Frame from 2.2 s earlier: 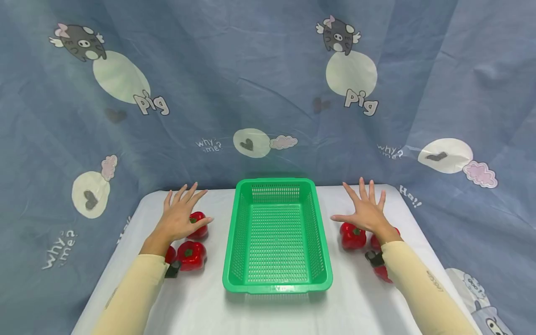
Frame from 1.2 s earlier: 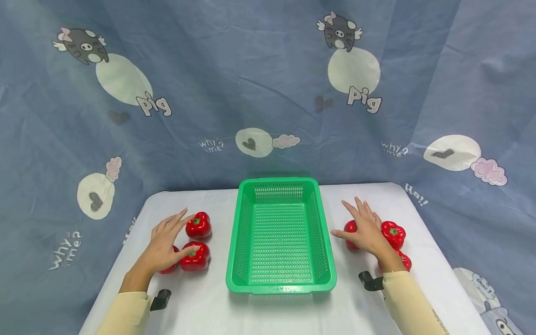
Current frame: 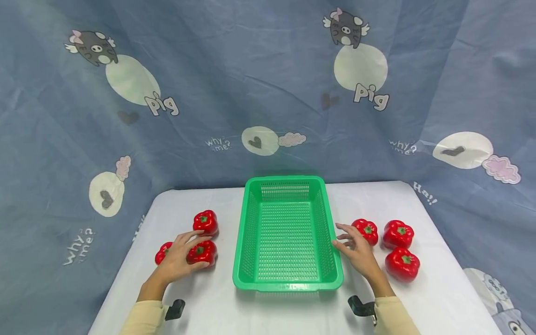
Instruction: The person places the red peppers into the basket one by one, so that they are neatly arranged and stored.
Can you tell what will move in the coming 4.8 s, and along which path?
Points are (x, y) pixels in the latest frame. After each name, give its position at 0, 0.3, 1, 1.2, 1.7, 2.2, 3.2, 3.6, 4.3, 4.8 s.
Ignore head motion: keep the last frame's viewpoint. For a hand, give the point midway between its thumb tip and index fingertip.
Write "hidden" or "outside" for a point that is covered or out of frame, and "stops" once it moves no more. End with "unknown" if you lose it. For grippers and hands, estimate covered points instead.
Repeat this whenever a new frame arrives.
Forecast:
red bell pepper: (202, 253) (202, 253) (202, 254) (202, 253) (203, 252) (203, 252) (204, 239) (207, 226) (229, 201) (247, 194)
left hand: (202, 250) (203, 253) (203, 255) (203, 255) (203, 254) (204, 255) (203, 241) (205, 228) (228, 202) (245, 193)

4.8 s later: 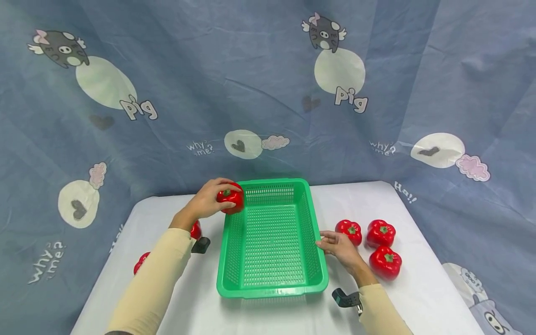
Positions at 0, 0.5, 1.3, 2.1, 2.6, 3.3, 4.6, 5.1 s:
red bell pepper: (230, 198) (244, 195) (248, 202) stops
left hand: (228, 198) (243, 196) (247, 202) (249, 204) (250, 205) (250, 206) (199, 228) (168, 246)

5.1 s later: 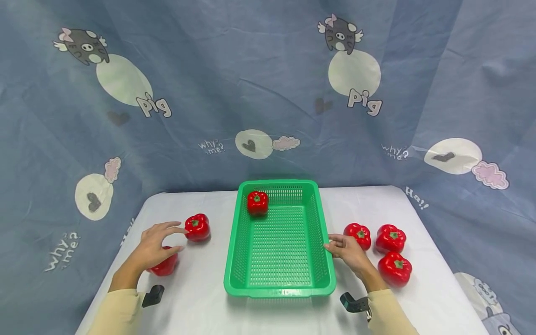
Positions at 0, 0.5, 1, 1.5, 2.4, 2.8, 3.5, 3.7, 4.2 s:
red bell pepper: (163, 262) (163, 262) (163, 260) (163, 260) (160, 246) (171, 236) (201, 220) (210, 215) (226, 210)
left hand: (178, 242) (168, 259) (167, 263) (166, 265) (162, 250) (174, 240) (199, 224) (209, 219) (225, 214)

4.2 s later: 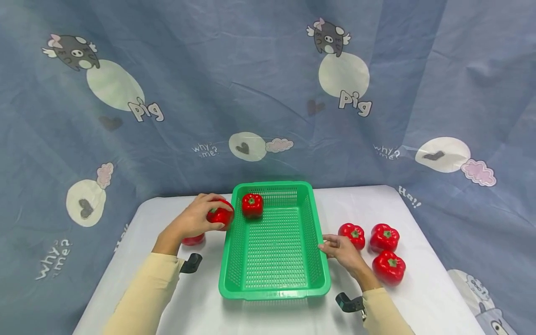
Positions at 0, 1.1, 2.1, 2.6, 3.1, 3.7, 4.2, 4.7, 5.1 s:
red bell pepper: (219, 213) (248, 214) (253, 222) stops
left hand: (219, 217) (248, 221) (254, 226) (254, 224) (255, 226) (254, 226) (253, 226) (251, 224) (239, 221)

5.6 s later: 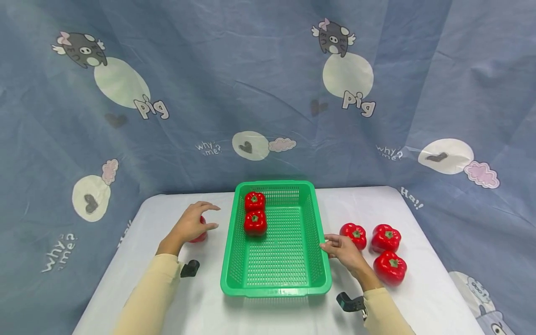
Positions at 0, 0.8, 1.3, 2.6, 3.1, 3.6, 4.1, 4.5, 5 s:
red bell pepper: (196, 229) (195, 228) (195, 229) (195, 231) (200, 220) (211, 216) (225, 217) (237, 226) (251, 237)
left hand: (211, 217) (194, 231) (192, 232) (192, 232) (197, 225) (208, 221) (223, 222) (234, 227) (249, 237)

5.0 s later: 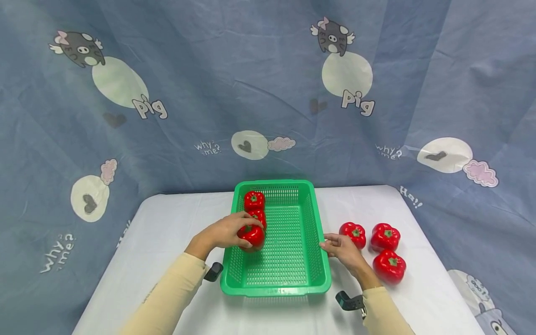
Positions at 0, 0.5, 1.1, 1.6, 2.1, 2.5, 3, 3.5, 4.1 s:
red bell pepper: (250, 236) (254, 245) stops
left hand: (248, 236) (251, 248) (249, 253) (250, 254) (250, 253) (248, 251) (242, 246) (222, 244) (218, 247)

